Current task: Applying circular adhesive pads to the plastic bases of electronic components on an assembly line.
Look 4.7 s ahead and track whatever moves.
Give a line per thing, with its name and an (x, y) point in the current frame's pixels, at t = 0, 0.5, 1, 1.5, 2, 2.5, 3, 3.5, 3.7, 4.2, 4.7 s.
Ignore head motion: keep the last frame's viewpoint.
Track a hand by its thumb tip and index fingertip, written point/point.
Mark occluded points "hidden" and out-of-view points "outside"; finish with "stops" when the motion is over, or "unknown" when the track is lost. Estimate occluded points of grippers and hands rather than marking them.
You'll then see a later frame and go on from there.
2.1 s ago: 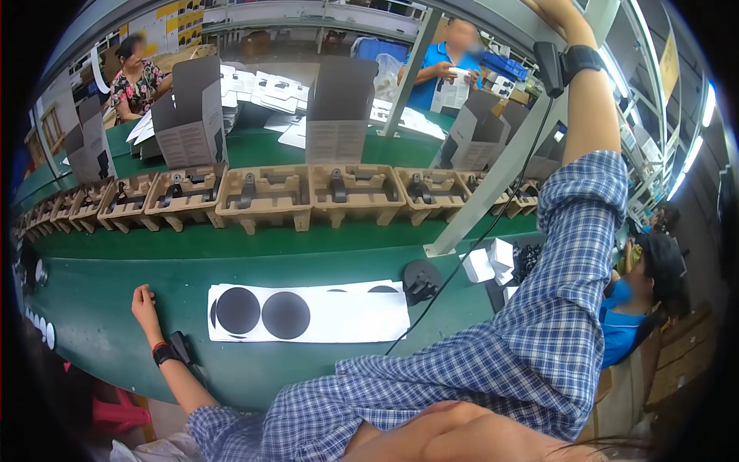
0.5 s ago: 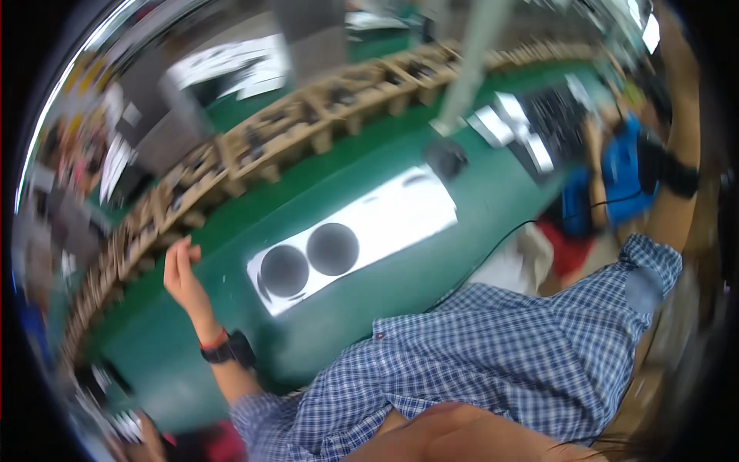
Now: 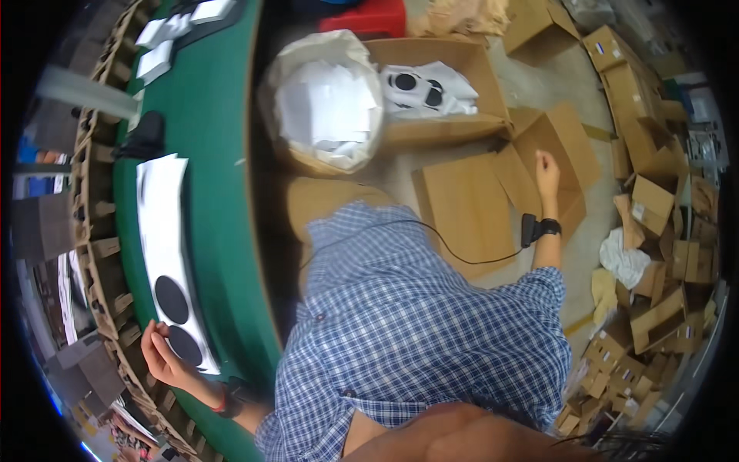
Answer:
small black-handled screwdriver: hidden hidden (467, 180) (467, 173) (467, 184) (468, 206) (471, 235) (480, 260) hidden hidden hidden
left hand: (152, 335)/(150, 321) (213, 261)/(189, 234) (183, 280)/(165, 258) (180, 271)/(161, 243) (175, 262)/(160, 233) (174, 268)/(155, 241) (170, 283)/(152, 261) (171, 289)/(154, 271) (167, 293)/(150, 277) (171, 302)/(155, 289) (167, 300)/(150, 290)
right hand: (537, 152)/(538, 153) (482, 194)/(484, 193) (470, 183)/(470, 183) (471, 175)/(472, 177) (470, 194)/(470, 197) (469, 211)/(469, 212) (470, 241)/(471, 239) (482, 265)/(481, 258) (486, 273)/(486, 271) (496, 267)/(495, 267) (481, 257)/(482, 259)

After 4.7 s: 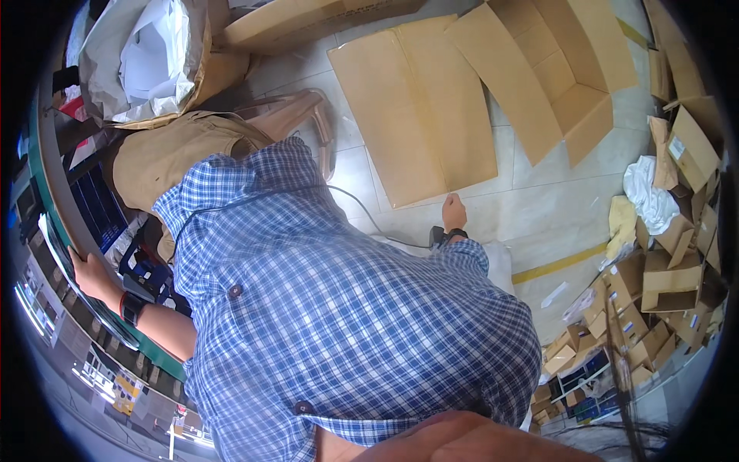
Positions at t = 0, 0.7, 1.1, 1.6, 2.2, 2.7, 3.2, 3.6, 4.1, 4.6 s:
small black-handled screwdriver: hidden hidden hidden hidden hidden hidden (436, 197) (447, 138) (458, 53) hidden
left hand: (85, 254)/(70, 246) (87, 248)/(72, 236) (85, 269)/(69, 261) (83, 256)/(66, 244) (88, 251)/(75, 243) (91, 260)/(76, 249) (83, 261)/(66, 250) (80, 268)/(64, 256) (67, 266)/(48, 251) (67, 290)/(43, 278)
right hand: (450, 195)/(449, 197) (443, 243)/(445, 242) (434, 184)/(435, 185) (430, 179)/(434, 176) (468, 196)/(466, 198) (457, 189)/(458, 192) (438, 201)/(440, 205) (446, 188)/(449, 189) (462, 56)/(465, 57) (457, 72)/(459, 73)

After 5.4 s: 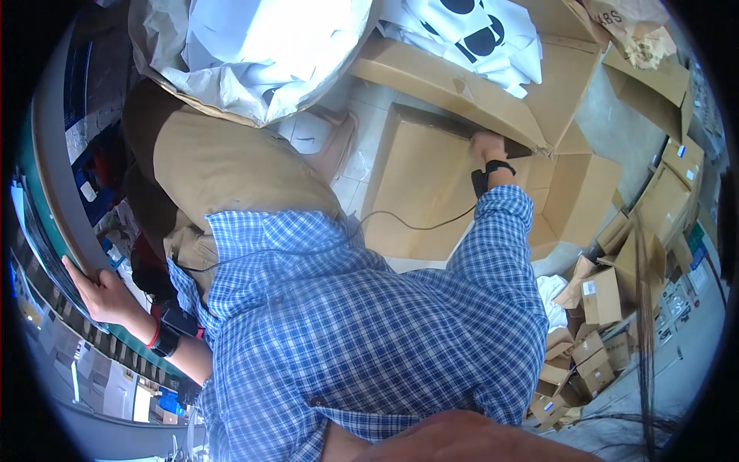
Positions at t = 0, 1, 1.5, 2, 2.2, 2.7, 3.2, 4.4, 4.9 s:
cardboard carton of round adhesive pad sheets: (432, 188) (432, 188) (432, 188) (432, 188) (432, 188) (421, 186) (425, 184) (412, 196) (418, 192)
left hand: (89, 275)/(66, 253) (86, 279)/(65, 257) (89, 287)/(68, 267) (86, 276)/(69, 258) (82, 290)/(66, 274) (81, 288)/(63, 270) (89, 289)/(71, 273) (82, 285)/(63, 262) (89, 284)/(65, 258)
right hand: (474, 141)/(479, 139) (485, 146)/(488, 144) (480, 146)/(483, 141) (486, 149)/(489, 149) (465, 146)/(469, 141) (461, 143)/(464, 149) (468, 144)/(464, 153) (442, 160)/(448, 154) (408, 134)/(415, 134)

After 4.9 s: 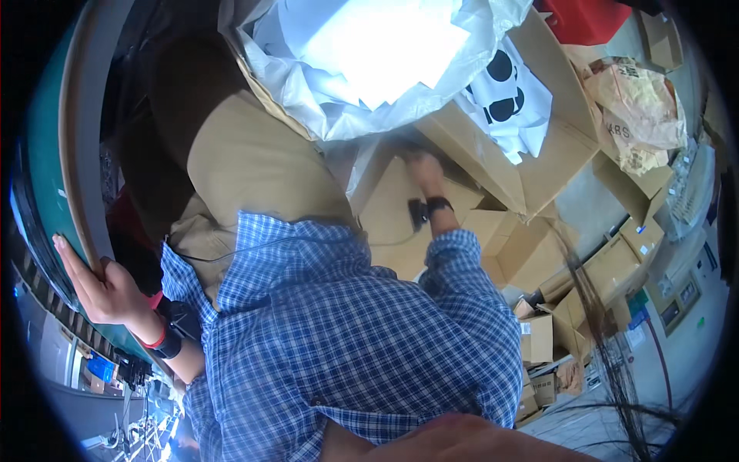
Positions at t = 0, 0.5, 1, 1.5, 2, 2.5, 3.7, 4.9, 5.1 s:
cardboard carton of round adhesive pad sheets: (412, 210) (410, 210) (387, 187) (407, 185) (420, 187) (423, 184) (429, 196) (439, 181) (433, 179)
left hand: (87, 269)/(66, 238) (81, 252)/(68, 222) (107, 224)/(94, 195) (117, 209)/(104, 180) (106, 197)/(92, 171) (110, 187)/(95, 166) (113, 180)/(102, 157) (133, 171)/(117, 155) (128, 172)/(115, 158)
right hand: (405, 154)/(411, 154) (423, 177)/(431, 168) (386, 157)/(399, 163) (350, 124)/(357, 134) (431, 151)/(416, 160) (454, 184)/(450, 185) (467, 177)/(463, 165) (462, 223)/(458, 214) (456, 224)/(452, 217)

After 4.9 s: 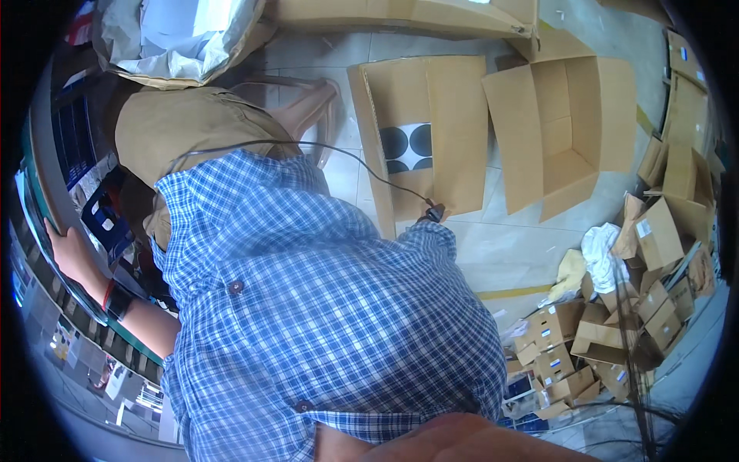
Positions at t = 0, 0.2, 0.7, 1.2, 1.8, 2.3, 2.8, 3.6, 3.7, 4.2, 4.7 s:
cardboard carton of round adhesive pad sheets: (423, 139) (414, 137) (398, 137) (398, 139) (409, 139) (409, 135) (408, 138) (408, 138) (408, 138) (408, 138) (397, 142)
right hand: (452, 182)/(445, 173) (446, 185)/(439, 178) (429, 211)/(419, 212) (418, 223)/(420, 222) (444, 219)/(446, 225) (440, 213)/(442, 216) (411, 232)/(412, 234) (440, 221)/(441, 226) (442, 219)/(444, 223) (397, 203)/(401, 203) (437, 195)/(426, 189)

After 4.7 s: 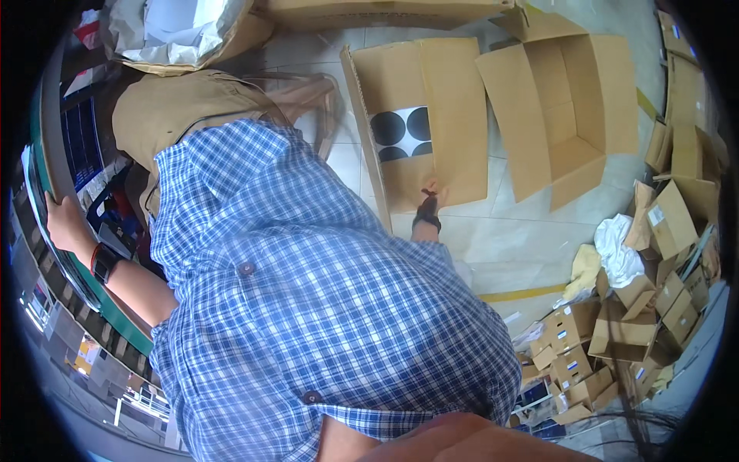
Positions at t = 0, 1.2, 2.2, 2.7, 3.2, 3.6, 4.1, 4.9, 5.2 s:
cardboard carton of round adhesive pad sheets: (420, 126) (456, 134) (441, 141) (434, 134) (415, 152) (415, 152) hidden hidden hidden
right hand: (452, 186)/(440, 179) (542, 165)/(536, 170) (437, 93)/(440, 100) (398, 178)/(412, 178) (399, 235)/(409, 231) (435, 99)/(441, 92) unknown

